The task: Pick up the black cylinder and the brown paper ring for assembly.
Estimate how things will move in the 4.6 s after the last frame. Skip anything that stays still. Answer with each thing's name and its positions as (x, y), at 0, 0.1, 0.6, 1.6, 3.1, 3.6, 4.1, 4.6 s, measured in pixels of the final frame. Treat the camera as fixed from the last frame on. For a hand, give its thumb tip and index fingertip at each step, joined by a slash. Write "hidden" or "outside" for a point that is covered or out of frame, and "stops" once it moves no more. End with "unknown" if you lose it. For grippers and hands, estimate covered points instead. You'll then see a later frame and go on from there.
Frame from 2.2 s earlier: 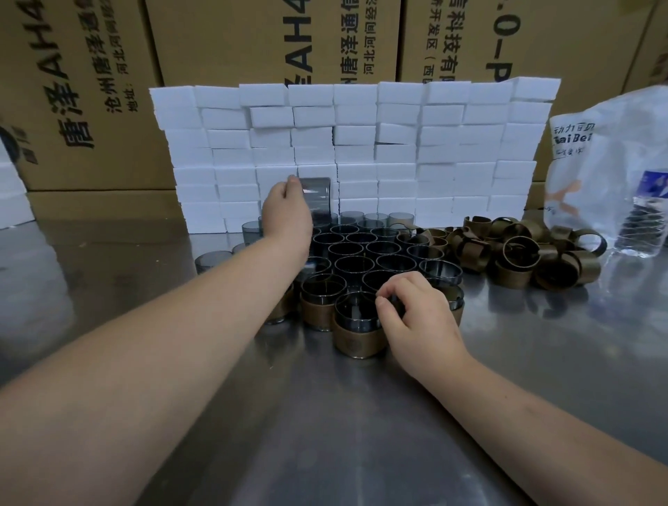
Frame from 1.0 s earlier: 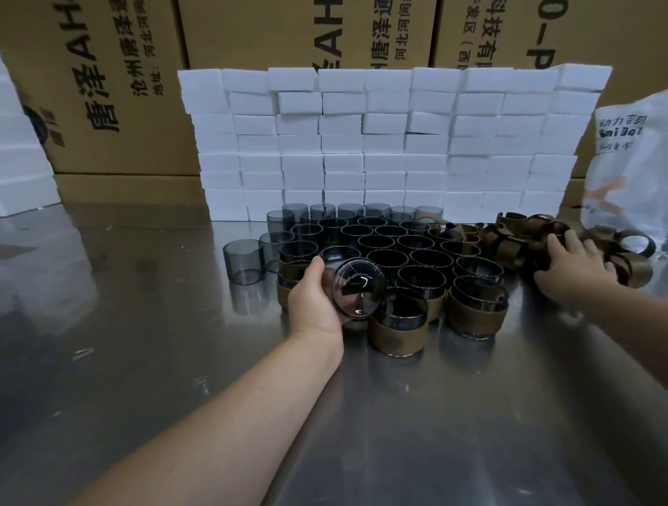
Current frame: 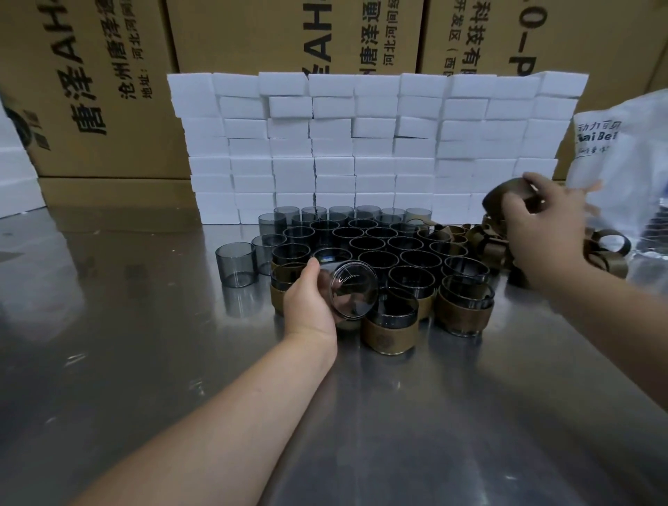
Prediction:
smoky black glass cylinder: (349, 288) (349, 289) (353, 288) (386, 279) (405, 250) (410, 250) (411, 258) (415, 262)
brown paper ring: (510, 200) (478, 205) (411, 295) (424, 298) (404, 264) (406, 267) (409, 263) (414, 263)
left hand: (315, 257)/(338, 265) (316, 257)/(337, 268) (320, 251)/(349, 268) (351, 250)/(363, 256) (373, 273)/(369, 230) (376, 260)/(373, 228) (376, 254)/(387, 249) (397, 243)/(383, 239)
right hand: (511, 190)/(525, 167) (484, 193)/(489, 179) (397, 307)/(395, 271) (429, 276)/(427, 265) (395, 306)/(441, 232) (405, 306)/(447, 232) (411, 292)/(434, 232) (420, 289)/(437, 240)

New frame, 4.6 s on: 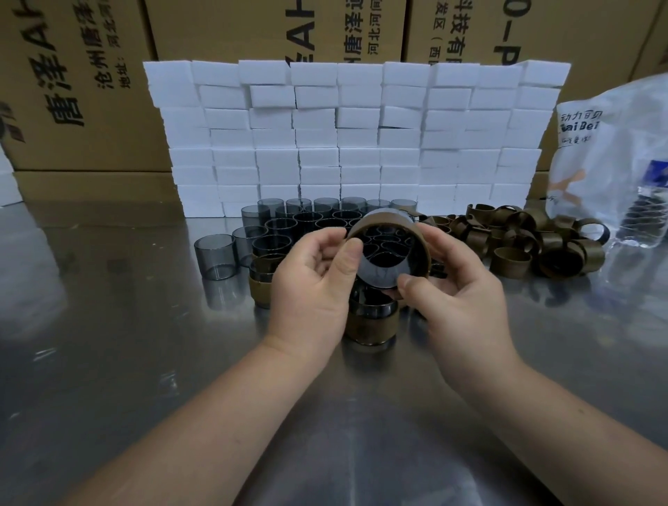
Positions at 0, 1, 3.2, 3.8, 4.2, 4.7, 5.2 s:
smoky black glass cylinder: (387, 248) (386, 249) (386, 297) (387, 300) (388, 300) (392, 298) (403, 329)
brown paper ring: (387, 250) (386, 250) (386, 303) (388, 306) (389, 307) (393, 298) (404, 333)
left hand: (367, 229)/(355, 226) (354, 232)/(380, 255) (387, 281)/(377, 285) (385, 281)/(366, 294) (387, 281)/(365, 295) (370, 269)/(376, 288) (400, 301)/(384, 315)
right hand: (393, 276)/(409, 226) (417, 251)/(379, 245) (383, 273)/(378, 268) (400, 281)/(387, 287) (398, 282)/(381, 286) (414, 261)/(378, 264) (429, 258)/(395, 309)

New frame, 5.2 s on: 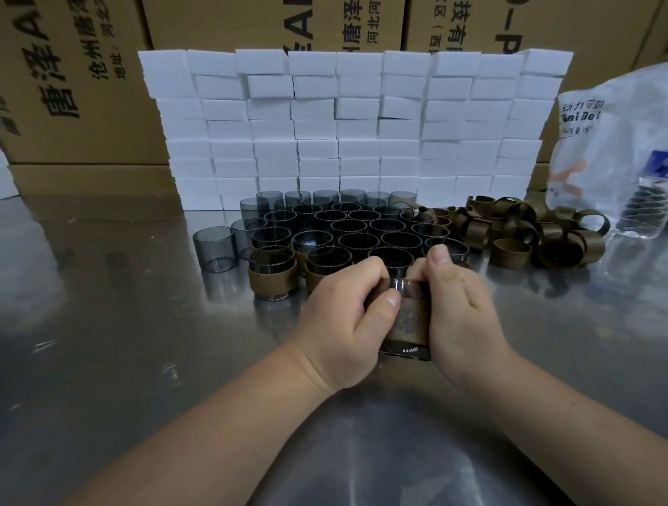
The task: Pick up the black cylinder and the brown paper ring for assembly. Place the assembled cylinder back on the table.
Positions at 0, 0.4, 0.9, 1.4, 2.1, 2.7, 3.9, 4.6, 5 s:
smoky black glass cylinder: (403, 318) (404, 320) (404, 324) (404, 326) (403, 328) (404, 329) (306, 252) (318, 291) (315, 294)
brown paper ring: (404, 321) (405, 323) (405, 325) (405, 326) (404, 327) (405, 328) (310, 254) (331, 299) (316, 305)
left hand: (401, 290)/(384, 304) (402, 288)/(383, 307) (402, 291)/(383, 310) (402, 292)/(384, 313) (403, 292)/(383, 314) (402, 294)/(382, 316) (258, 227)/(290, 253) (322, 254)/(322, 284) (277, 241)/(292, 247)
right hand: (429, 247)/(395, 298) (428, 246)/(399, 306) (427, 248)/(398, 309) (427, 249)/(397, 312) (427, 250)/(399, 316) (427, 251)/(400, 313) (416, 254)/(387, 268) (391, 267)/(378, 272) (465, 216)/(452, 224)

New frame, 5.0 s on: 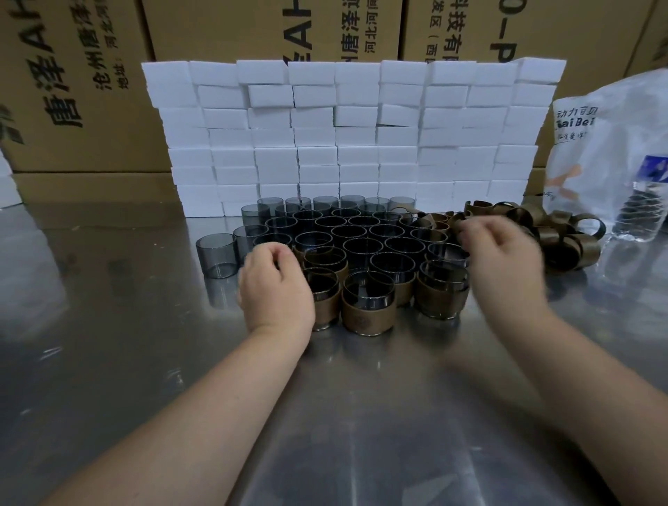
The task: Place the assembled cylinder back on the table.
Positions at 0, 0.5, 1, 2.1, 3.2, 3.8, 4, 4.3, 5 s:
smoky black glass cylinder: (217, 256) (217, 256) (217, 256) (217, 256) (335, 220) (360, 255) (373, 248) (374, 246) (355, 245)
brown paper ring: (505, 259) (505, 259) (489, 250) (495, 239) (484, 248) (383, 290) (395, 282) (390, 276) (355, 255)
left hand: (279, 248)/(294, 254) (225, 264)/(231, 263) (230, 261)/(244, 269) (228, 260)/(238, 256) (309, 215)/(305, 213) (317, 235)/(338, 235) (376, 256)/(355, 214) (376, 281)/(340, 212) (337, 258)/(340, 211)
right hand: (462, 222)/(449, 230) (508, 266)/(523, 231) (498, 259)/(510, 257) (501, 246)/(468, 257) (471, 250)/(469, 240) (401, 283)/(391, 249) (409, 278)/(397, 224) (398, 279)/(383, 223) (353, 306)/(378, 217)

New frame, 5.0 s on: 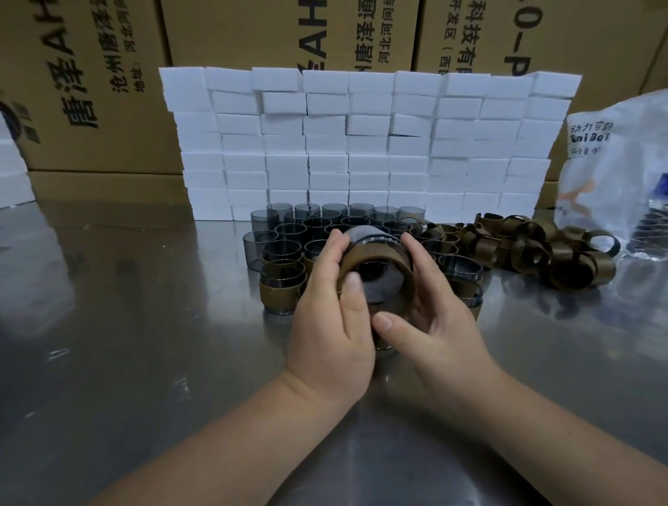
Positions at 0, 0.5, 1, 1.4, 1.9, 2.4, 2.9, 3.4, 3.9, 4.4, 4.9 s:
smoky black glass cylinder: (374, 261) (376, 263) (380, 264) (381, 264) (383, 265) (381, 268) (379, 261) (386, 272) (389, 277) (397, 287) (405, 319)
brown paper ring: (377, 273) (378, 271) (381, 270) (382, 269) (384, 267) (381, 269) (378, 262) (384, 271) (387, 275) (397, 273) (404, 334)
left hand: (352, 271)/(356, 223) (350, 264)/(351, 225) (346, 259)/(353, 230) (351, 259)/(356, 225) (354, 257)/(359, 228) (359, 254)/(356, 232) (357, 241)/(379, 248) (358, 248)/(396, 259) (365, 257)/(390, 257) (367, 278)/(391, 255) (391, 274)/(392, 297)
right hand: (367, 321)/(394, 231) (375, 317)/(399, 248) (382, 309)/(394, 251) (388, 307)/(399, 246) (392, 297)/(396, 246) (392, 290)/(414, 238) (408, 277)/(412, 228) (414, 272)/(388, 252) (418, 279)/(388, 249) (421, 269)/(392, 261) (416, 259)/(369, 292)

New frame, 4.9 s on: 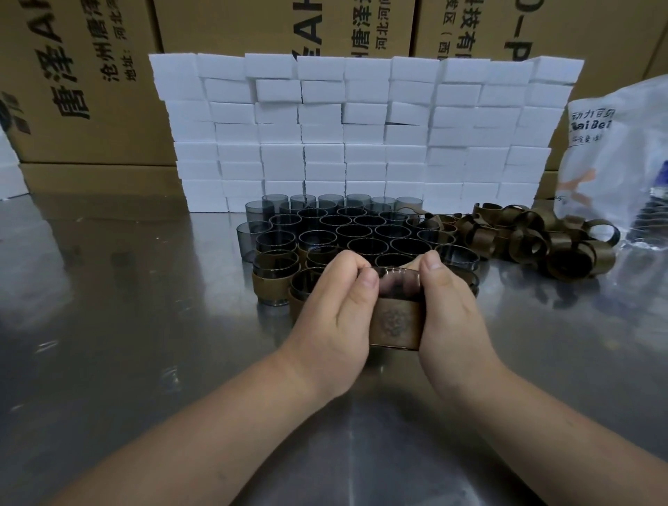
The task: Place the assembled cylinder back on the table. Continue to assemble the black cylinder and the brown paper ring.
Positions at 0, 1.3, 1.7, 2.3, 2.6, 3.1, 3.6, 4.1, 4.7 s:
smoky black glass cylinder: (396, 308) (387, 326) (389, 323) (384, 329) (306, 283) (275, 290) (292, 301) hidden hidden
brown paper ring: (396, 322) (387, 327) (390, 325) (386, 331) (308, 284) (279, 296) (298, 311) hidden hidden
left hand: (381, 261)/(384, 285) (361, 260)/(367, 306) (390, 284)/(398, 280) (382, 285)/(375, 305) (275, 226)/(272, 270) (262, 238)/(251, 283) (306, 254)/(297, 283) (306, 262)/(308, 275) (312, 263)/(313, 278)
right hand: (408, 246)/(361, 281) (412, 254)/(396, 315) (424, 253)/(384, 299) (416, 259)/(368, 296) (440, 252)/(388, 262) (430, 252)/(401, 275) (462, 233)/(441, 252) (511, 269)/(513, 242) (516, 256)/(547, 223)

